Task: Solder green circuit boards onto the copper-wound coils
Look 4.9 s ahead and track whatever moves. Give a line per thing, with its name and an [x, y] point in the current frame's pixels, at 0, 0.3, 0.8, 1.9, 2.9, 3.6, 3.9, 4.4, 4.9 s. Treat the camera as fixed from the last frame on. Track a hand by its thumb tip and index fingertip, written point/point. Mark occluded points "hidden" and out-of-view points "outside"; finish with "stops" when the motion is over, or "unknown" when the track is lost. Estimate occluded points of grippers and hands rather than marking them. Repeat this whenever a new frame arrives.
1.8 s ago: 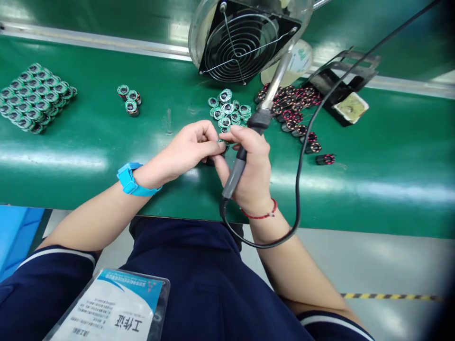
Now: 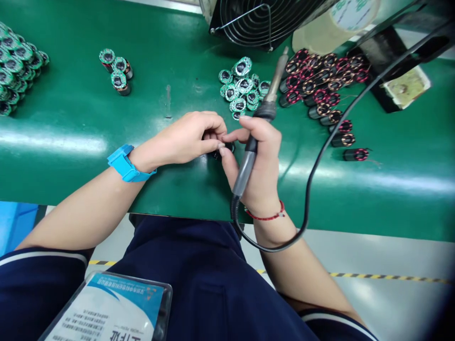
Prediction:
soldering iron: [257, 135] [260, 139] [255, 139] [291, 180] [255, 147] [258, 149] [251, 154] [282, 165] [290, 182]
right hand: [224, 149]/[237, 123] [230, 146]/[241, 123] [225, 151]/[236, 125] [293, 174]/[280, 156] [230, 156]/[239, 128] [230, 160]/[250, 128] [230, 161]/[233, 137] [264, 166]/[291, 136] [295, 181]/[278, 156]

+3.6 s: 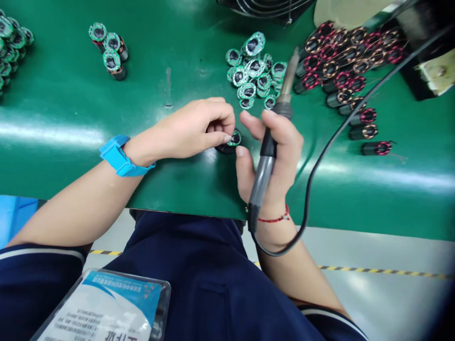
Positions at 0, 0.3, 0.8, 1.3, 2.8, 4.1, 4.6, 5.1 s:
soldering iron: [271, 139] [261, 146] [300, 158] [311, 178] [256, 132] [266, 141] [302, 158] [314, 168]
left hand: [222, 138]/[224, 141] [221, 135]/[223, 139] [218, 132]/[217, 139] [217, 132]/[217, 138] [214, 139]/[217, 140] [224, 135]/[223, 139] [218, 130]/[219, 138] [216, 130]/[218, 137]
right hand: [236, 152]/[263, 113] [236, 154]/[241, 126] [277, 159]/[316, 121] [316, 177]/[296, 146] [223, 147]/[236, 111] [238, 148]/[246, 121] [277, 148]/[293, 110] [325, 164]/[299, 135]

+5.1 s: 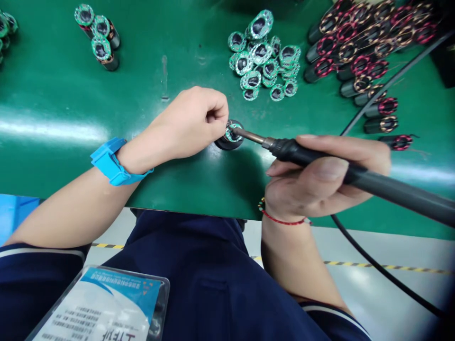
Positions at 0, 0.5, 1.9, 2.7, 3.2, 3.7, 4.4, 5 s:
soldering iron: [327, 167] [329, 165] [290, 131] [285, 128] [287, 126] [300, 124] [391, 50] [331, 98]
copper-wound coil: [230, 138] [231, 139] [218, 120] [243, 133] [186, 95] [124, 54] hidden hidden
green ring circuit board: [233, 133] [235, 134] [246, 129] [244, 128] [186, 88] [123, 45] hidden hidden
bunch of coils topped with green boards: [99, 35] [99, 35] [99, 35] [99, 35] [99, 35] [113, 37] [134, 40] outside
left hand: [216, 124]/[218, 132] [216, 124]/[218, 132] [227, 132]/[228, 128] [245, 120]/[258, 138] [161, 71]/[169, 62] outside [151, 50]/[136, 27] outside
right hand: [341, 162]/[310, 129] [341, 166]/[319, 124] [245, 140]/[275, 104] [236, 142]/[266, 105] [234, 149]/[275, 102] [242, 146]/[288, 97] [331, 68]/[360, 5] [325, 69]/[329, 18]

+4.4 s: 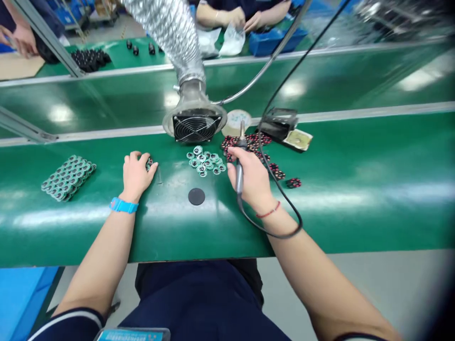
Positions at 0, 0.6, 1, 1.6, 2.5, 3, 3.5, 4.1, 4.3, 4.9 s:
soldering iron: [240, 161] [225, 179] [225, 170] [298, 172] [265, 171] [271, 180] [218, 180] [208, 188] [211, 189] [213, 188]
bunch of coils topped with green boards: [149, 163] [142, 139] hidden hidden [107, 133] stops
copper-wound coil: hidden hidden hidden hidden hidden [247, 173] [203, 184] [195, 194] stops
left hand: [156, 164]/[149, 157] [150, 139]/[144, 137] unknown
right hand: [226, 167]/[224, 151] [216, 172]/[210, 160] [217, 166]/[214, 155] [278, 173]/[280, 157] [249, 179]/[248, 167] [248, 190]/[249, 175] [197, 191]/[202, 173] [191, 202]/[192, 186] [192, 203]/[196, 184] [194, 201]/[198, 182]

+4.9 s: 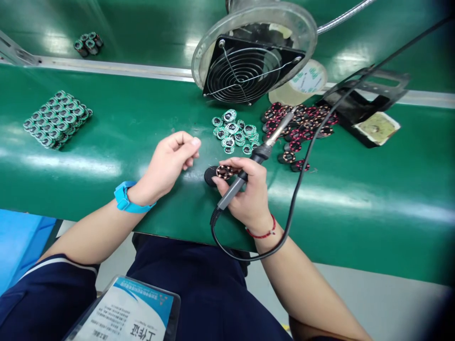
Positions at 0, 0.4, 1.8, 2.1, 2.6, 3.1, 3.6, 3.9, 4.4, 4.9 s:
soldering iron: [247, 170] [238, 174] [230, 170] [264, 165] [265, 166] [272, 167] [301, 158] [298, 156] [267, 164] [241, 170]
copper-wound coil: [225, 172] [215, 177] [214, 176] [215, 177] [215, 177] [215, 177] [215, 177] [215, 177] [215, 176] [209, 176]
green ring circuit board: hidden hidden hidden [229, 145] [226, 151] [233, 163] [259, 157] [257, 158] [234, 168] [213, 178]
left hand: [205, 144]/[196, 155] [212, 162]/[204, 170] [199, 145]/[196, 150] [223, 149]/[231, 145] [225, 146]/[225, 147] [233, 157]/[235, 151] [221, 150]/[227, 145] [222, 148]/[220, 149] [207, 179]/[222, 166] [206, 179]/[215, 173]
right hand: [212, 181]/[228, 160] [207, 184]/[214, 166] [216, 184]/[213, 165] [244, 169]/[247, 151] [239, 169]/[249, 150] [227, 175]/[255, 152] [248, 164]/[280, 141] [249, 163]/[278, 141] [230, 174]/[250, 149] [212, 188]/[225, 159]

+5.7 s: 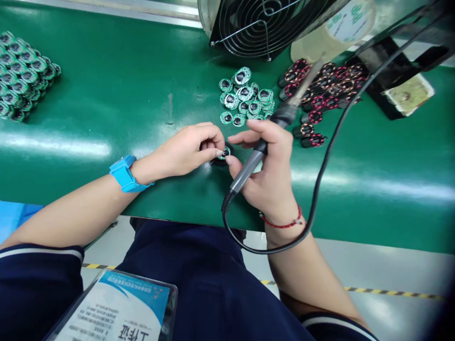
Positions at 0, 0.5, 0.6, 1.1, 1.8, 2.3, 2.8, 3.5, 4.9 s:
soldering iron: [267, 142] [258, 146] [257, 146] [262, 152] [293, 187] [283, 189] [278, 187] [240, 154] [249, 162]
left hand: [216, 151]/[218, 155] [216, 149]/[217, 153] [215, 148]/[217, 152] [211, 147]/[213, 150] stops
right hand: [223, 161]/[237, 126] [226, 157]/[235, 132] [226, 156]/[234, 132] [235, 160]/[242, 134] [293, 193]/[298, 164] [270, 184]/[273, 163] [272, 185]/[274, 161] [223, 160]/[224, 131] [233, 161]/[238, 135]

